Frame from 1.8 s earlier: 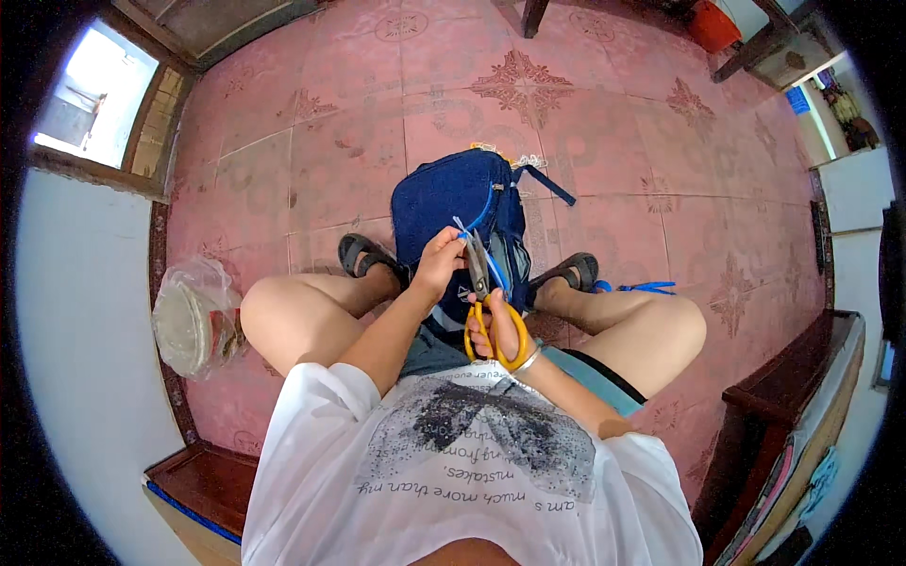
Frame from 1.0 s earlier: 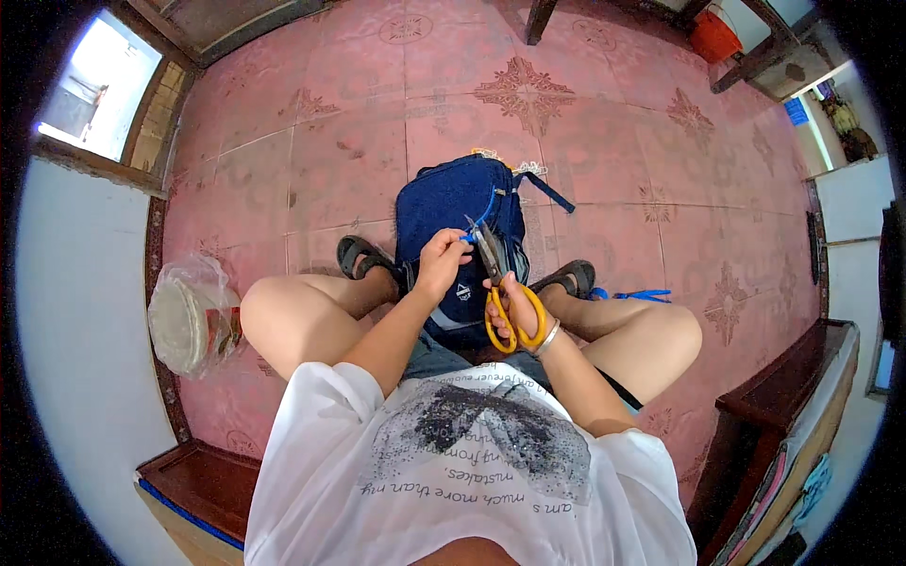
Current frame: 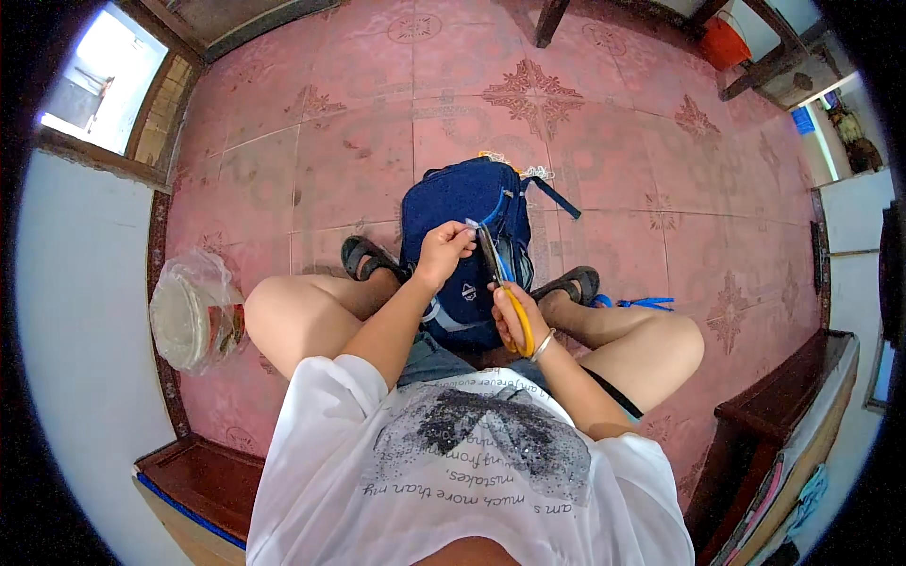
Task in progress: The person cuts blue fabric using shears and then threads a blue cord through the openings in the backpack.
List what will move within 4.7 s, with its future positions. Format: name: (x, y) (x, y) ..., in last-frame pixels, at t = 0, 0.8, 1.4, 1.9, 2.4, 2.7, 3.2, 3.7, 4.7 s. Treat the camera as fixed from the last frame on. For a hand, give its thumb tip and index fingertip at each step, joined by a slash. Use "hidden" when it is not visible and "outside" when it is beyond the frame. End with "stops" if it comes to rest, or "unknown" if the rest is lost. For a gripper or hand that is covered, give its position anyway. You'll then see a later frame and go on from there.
yellow-handled shears: (504, 290) (503, 292) (515, 275) (542, 271) (552, 252) (559, 240) stops
navy blue backpack: (464, 241) (463, 240) (464, 244) (474, 243) (472, 239) (471, 239) (468, 247) (482, 255) (468, 257)
bright blue fabric cord: (478, 231) (482, 244) (479, 251) (474, 261) (482, 262) (475, 262) (499, 295) (450, 336) (391, 236)
left hand: (471, 233)/(473, 232) (479, 252)/(473, 267) (452, 236)/(458, 243) (444, 229)/(454, 235) (455, 241)/(460, 243) (450, 243)/(451, 241) (477, 273)/(451, 285) (383, 352)/(366, 372) (315, 197)/(316, 222)
right hand: (496, 291)/(488, 291) (504, 288)/(490, 297) (520, 262)/(500, 280) (535, 259)/(542, 258) (538, 227)/(544, 212) (477, 241)/(479, 237) (489, 265)/(500, 266) (578, 297)/(596, 303) (572, 288)/(588, 304)

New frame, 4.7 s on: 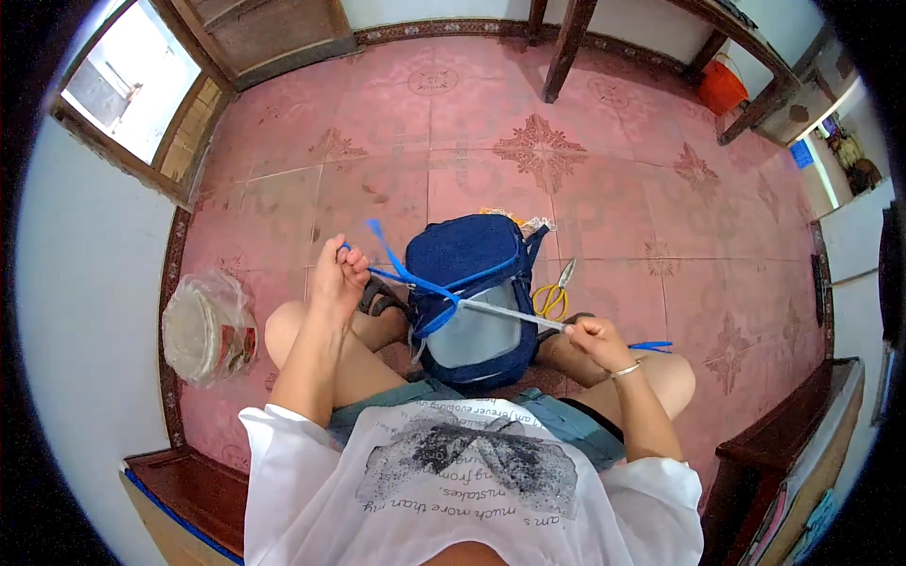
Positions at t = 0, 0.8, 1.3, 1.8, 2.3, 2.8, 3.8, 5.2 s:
navy blue backpack: (473, 297) (452, 293) (459, 302) (454, 300) (468, 298) (477, 291) (484, 287) (463, 293)
bright blue fabric cord: (405, 276) (385, 237) (409, 272) (416, 264) (438, 265) (466, 267) (415, 286) (385, 313)
left hand: (339, 234)/(338, 257) (305, 175)/(313, 183) (355, 215)/(351, 234) (472, 320)/(481, 286) (453, 308)/(441, 296) (483, 285)/(467, 269) (355, 278)/(330, 277) (464, 331)/(456, 308)
right hand: (568, 329)/(583, 344) (559, 367)/(576, 381) (585, 304)/(590, 327) (514, 235)/(527, 262) (491, 301)/(490, 278) (506, 285)/(514, 274) (672, 304)/(666, 333) (491, 386)/(500, 392)

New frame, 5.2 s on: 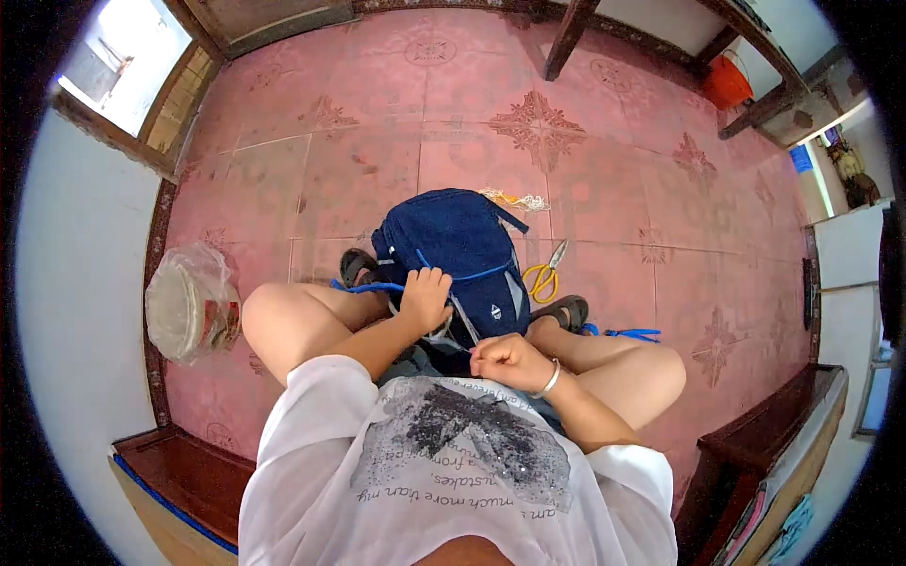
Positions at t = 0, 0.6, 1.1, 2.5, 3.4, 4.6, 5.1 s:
yellow-handled shears: (548, 272) (548, 272) (548, 269) (562, 236) (485, 326) (489, 310) (488, 318)
navy blue backpack: (453, 269) (446, 271) (449, 271) (476, 241) (478, 255) (480, 247) (481, 247)
bright blue fabric cord: (371, 287) (365, 290) (375, 300) (393, 284) (392, 297) stops
left hand: (452, 308)/(445, 285) (429, 298)/(423, 315) (429, 303)/(434, 315) (468, 276)/(472, 280) (464, 273)/(469, 271) (468, 272)/(476, 270) (471, 275)/(479, 269)
right hand: (480, 368)/(488, 374) (499, 303)/(500, 313) (543, 292)/(546, 297) (543, 242)/(557, 235) (506, 316)/(470, 323) (523, 296)/(475, 310) (521, 305)/(473, 317)

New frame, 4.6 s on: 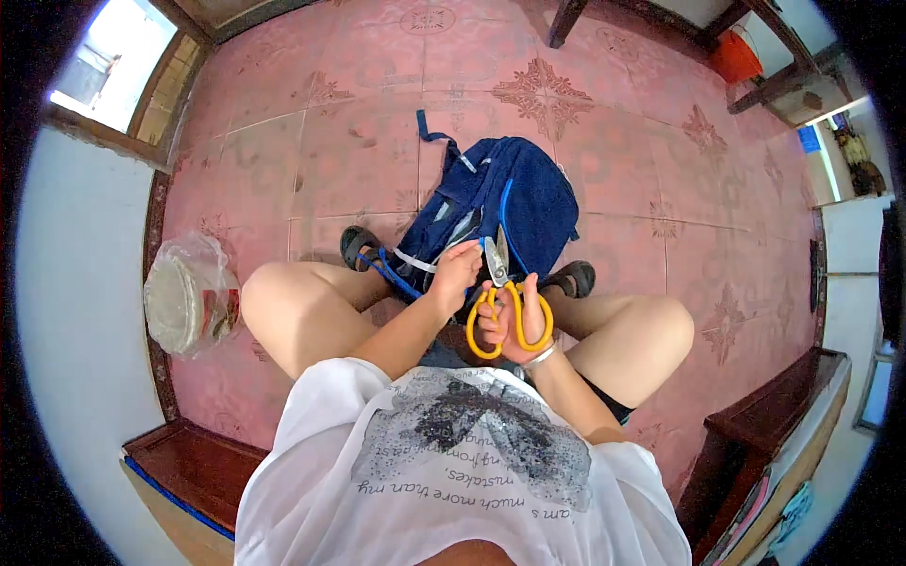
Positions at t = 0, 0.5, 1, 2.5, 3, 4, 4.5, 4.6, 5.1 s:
right hand: (537, 273)/(487, 288) (535, 283)/(485, 296) (536, 285)/(486, 295) (532, 287)/(481, 295) (519, 284)/(480, 296) (530, 288)/(483, 303) (516, 285)/(475, 298) (514, 285)/(474, 298) (520, 271)/(490, 286)

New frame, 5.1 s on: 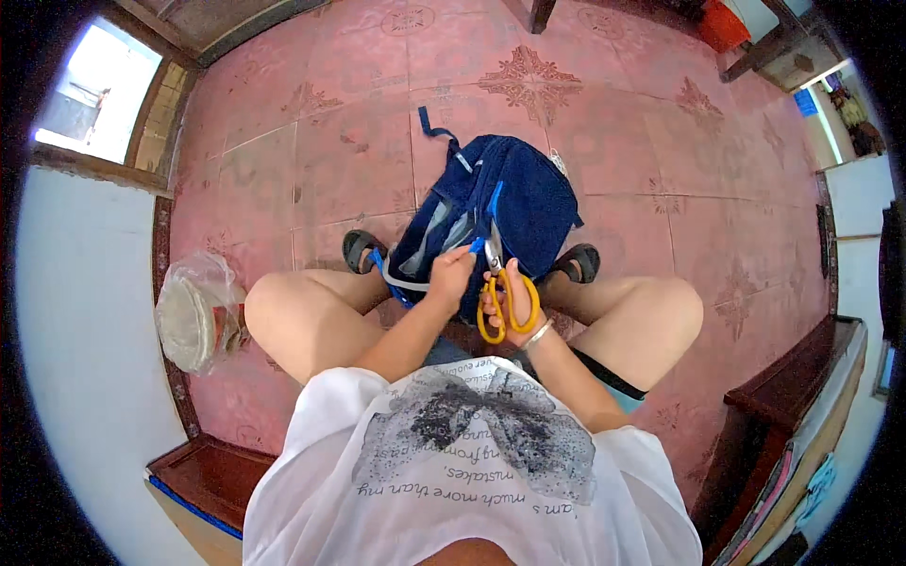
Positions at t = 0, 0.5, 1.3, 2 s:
yellow-handled shears: (500, 279) (536, 252) (530, 227) (527, 263)
navy blue backpack: (487, 219) (486, 226) (413, 162) (416, 185)
bright blue fabric cord: (389, 282) (385, 270) (348, 197) (410, 232)
left hand: (478, 253)/(484, 248) (457, 247)/(446, 245) (353, 129)/(356, 145) (403, 149)/(409, 166)
right hand: (517, 260)/(489, 279) (512, 253)/(534, 243) (515, 237)/(535, 226) (526, 238)/(529, 235)

